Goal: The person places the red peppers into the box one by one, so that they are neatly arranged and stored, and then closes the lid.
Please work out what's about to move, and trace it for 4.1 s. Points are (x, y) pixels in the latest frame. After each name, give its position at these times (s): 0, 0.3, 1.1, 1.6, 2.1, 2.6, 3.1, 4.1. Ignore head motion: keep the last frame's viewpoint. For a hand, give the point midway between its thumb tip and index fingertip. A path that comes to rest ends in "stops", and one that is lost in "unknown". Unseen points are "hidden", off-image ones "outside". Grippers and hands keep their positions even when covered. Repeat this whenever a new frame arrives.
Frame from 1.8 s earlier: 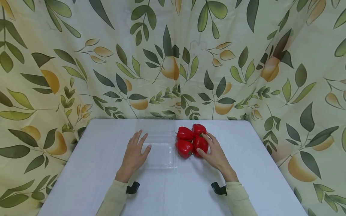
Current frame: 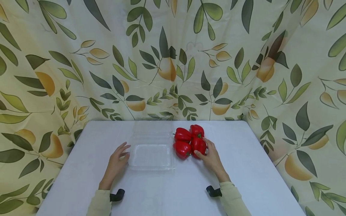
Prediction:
red bell pepper: (198, 147) (198, 147) (198, 147) (201, 146) (204, 145) (202, 142) (196, 142) (184, 144)
right hand: (205, 145) (205, 146) (204, 145) (207, 145) (210, 143) (208, 141) (202, 141) (189, 144)

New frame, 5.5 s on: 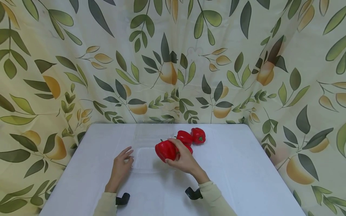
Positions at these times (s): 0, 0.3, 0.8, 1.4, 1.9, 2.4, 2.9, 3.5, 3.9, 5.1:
red bell pepper: (166, 151) (165, 152) (162, 152) (155, 152) (152, 152) (150, 151) (151, 151) (148, 151) (147, 150) (145, 150)
right hand: (173, 151) (172, 153) (169, 153) (161, 151) (158, 152) (157, 151) (157, 151) (155, 150) (154, 150) (156, 147)

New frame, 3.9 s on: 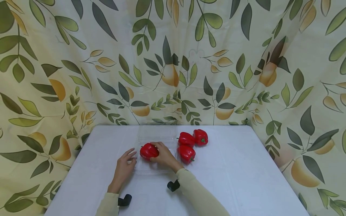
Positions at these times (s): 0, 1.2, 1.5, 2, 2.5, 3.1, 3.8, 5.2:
right hand: (157, 151) (159, 149) (160, 148) (163, 147) (169, 147) (178, 143) (190, 143) (193, 153)

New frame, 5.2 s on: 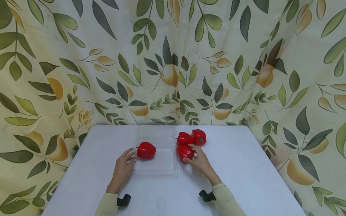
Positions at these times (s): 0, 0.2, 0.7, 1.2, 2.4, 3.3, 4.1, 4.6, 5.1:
red bell pepper: (185, 154) (185, 154) (186, 154) (187, 154) (189, 146) (180, 150) (170, 154) (164, 155) (160, 156)
right hand: (192, 152) (192, 152) (192, 152) (194, 152) (196, 147) (187, 151) (177, 154) (171, 154) (167, 154)

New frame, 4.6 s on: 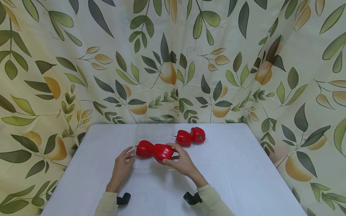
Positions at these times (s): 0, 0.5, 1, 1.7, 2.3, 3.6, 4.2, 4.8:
red bell pepper: (163, 154) (159, 154) (155, 156) (150, 157) (147, 159) (144, 160) stops
right hand: (170, 153) (166, 153) (162, 154) (159, 155) (155, 157) (155, 157) (155, 156) (159, 153)

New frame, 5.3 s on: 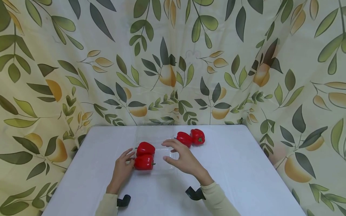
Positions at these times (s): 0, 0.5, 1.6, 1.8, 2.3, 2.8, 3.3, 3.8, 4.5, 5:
right hand: (169, 152) (179, 148) (195, 145) (198, 143) (204, 139) (208, 135) (208, 136) (206, 137) stops

